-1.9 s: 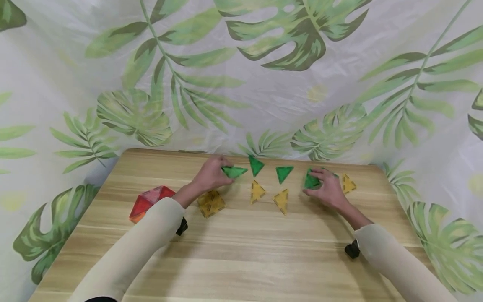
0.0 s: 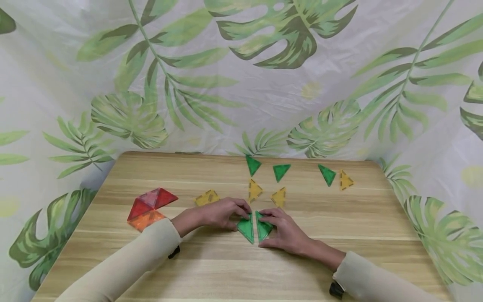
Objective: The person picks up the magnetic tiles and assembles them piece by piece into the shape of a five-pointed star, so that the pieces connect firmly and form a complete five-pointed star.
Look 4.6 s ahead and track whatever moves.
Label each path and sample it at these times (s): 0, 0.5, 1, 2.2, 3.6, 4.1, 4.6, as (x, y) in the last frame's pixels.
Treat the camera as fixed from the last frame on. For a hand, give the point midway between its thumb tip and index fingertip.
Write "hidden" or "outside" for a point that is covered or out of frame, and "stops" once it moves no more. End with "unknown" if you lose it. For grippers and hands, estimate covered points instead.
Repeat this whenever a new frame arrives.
yellow triangular magnetic tile: (255, 190) (255, 190) (255, 190) (245, 195) (241, 183) stops
yellow triangular magnetic tile: (279, 197) (279, 197) (278, 199) (282, 201) (269, 192) (266, 188) (265, 187)
left hand: (236, 223) (237, 221) (242, 194) (235, 194) (233, 184) stops
right hand: (249, 230) (248, 228) (269, 203) (273, 202) (261, 192) (258, 189) (257, 189)

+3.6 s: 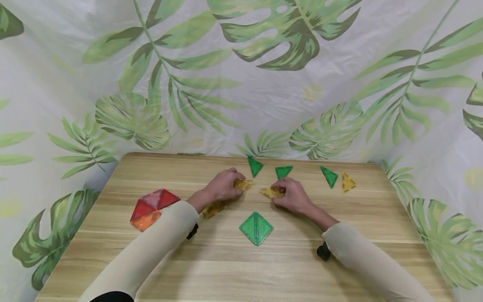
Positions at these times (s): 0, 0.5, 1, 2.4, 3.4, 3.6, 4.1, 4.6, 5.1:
yellow triangular magnetic tile: (243, 185) (244, 186) (243, 188) (249, 195) stops
yellow triangular magnetic tile: (271, 193) (269, 189) (267, 189) (258, 195) stops
left hand: (235, 185) (236, 186) (233, 187) (241, 187) (246, 169) (247, 169) (246, 169) (236, 168) (236, 171)
right hand: (263, 193) (260, 190) (259, 190) (252, 193) (278, 177) (280, 176) (273, 174) stops

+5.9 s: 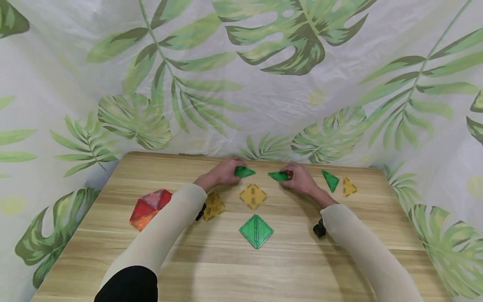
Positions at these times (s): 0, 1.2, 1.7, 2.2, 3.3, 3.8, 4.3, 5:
green triangular magnetic tile: (244, 172) (215, 173) (216, 176) stops
green triangular magnetic tile: (279, 176) (242, 173) (238, 176) (238, 176) (236, 177) (228, 181) stops
left hand: (235, 172) (206, 173) (205, 174) (207, 175) (210, 178) (212, 179) (210, 178) (238, 174)
right hand: (270, 177) (234, 173) (230, 177) (229, 174) (225, 174) (224, 175) (222, 177) (260, 175)

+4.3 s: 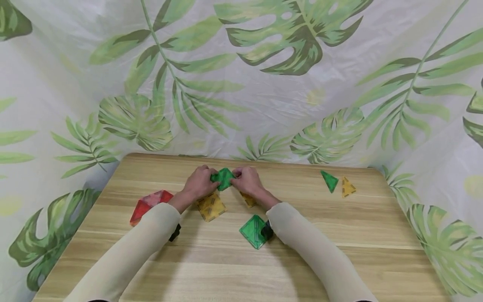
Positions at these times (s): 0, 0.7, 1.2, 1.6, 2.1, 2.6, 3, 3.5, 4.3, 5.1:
green triangular magnetic tile: (330, 180) (330, 180) (330, 180) (330, 180) (330, 180) (329, 177) (330, 177) (324, 181) (316, 195) (317, 196)
yellow triangular magnetic tile: (348, 188) (348, 188) (348, 185) (348, 183) (350, 185) (349, 187) (350, 188) (350, 192) (348, 198) (348, 200)
left hand: (210, 178) (238, 174) (276, 180) (300, 187) (317, 194) (323, 199) (325, 200) (316, 205) (307, 196) (308, 198)
right hand: (222, 177) (259, 174) (301, 178) (326, 181) (331, 183) (332, 185) (333, 186) (334, 190) (333, 200) (334, 202)

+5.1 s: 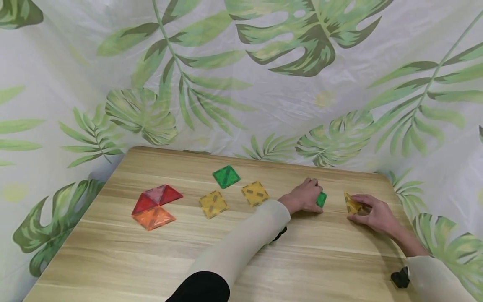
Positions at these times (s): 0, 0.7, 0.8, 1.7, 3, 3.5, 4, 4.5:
green triangular magnetic tile: (321, 200) (306, 200) (305, 200) (300, 216) (297, 222) (293, 215) (287, 215) (289, 216)
yellow triangular magnetic tile: (352, 205) (342, 204) (339, 205) (328, 211) (324, 220) (323, 220) (315, 220) (308, 220)
left hand: (312, 201) (299, 200) (298, 200) (294, 216) (283, 218) (282, 216) stops
right hand: (338, 206) (330, 208) (327, 208) (317, 215) (313, 223) (312, 225) (303, 223) (294, 223)

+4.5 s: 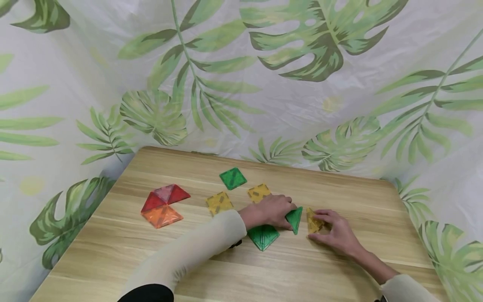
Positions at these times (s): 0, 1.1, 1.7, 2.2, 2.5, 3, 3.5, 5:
yellow triangular magnetic tile: (314, 222) (307, 217) (306, 212) stops
red, pink and orange magnetic tile assembly: (164, 205) (164, 205) (164, 205) (164, 205) (164, 205) (164, 205) (164, 205) (210, 252)
left hand: (285, 217) (285, 213) (279, 209) (243, 196) (214, 189) (179, 190) (166, 196) (195, 237)
right hand: (300, 225) (293, 220) (289, 211) (258, 209) (230, 215) (186, 229) (153, 238) (218, 266)

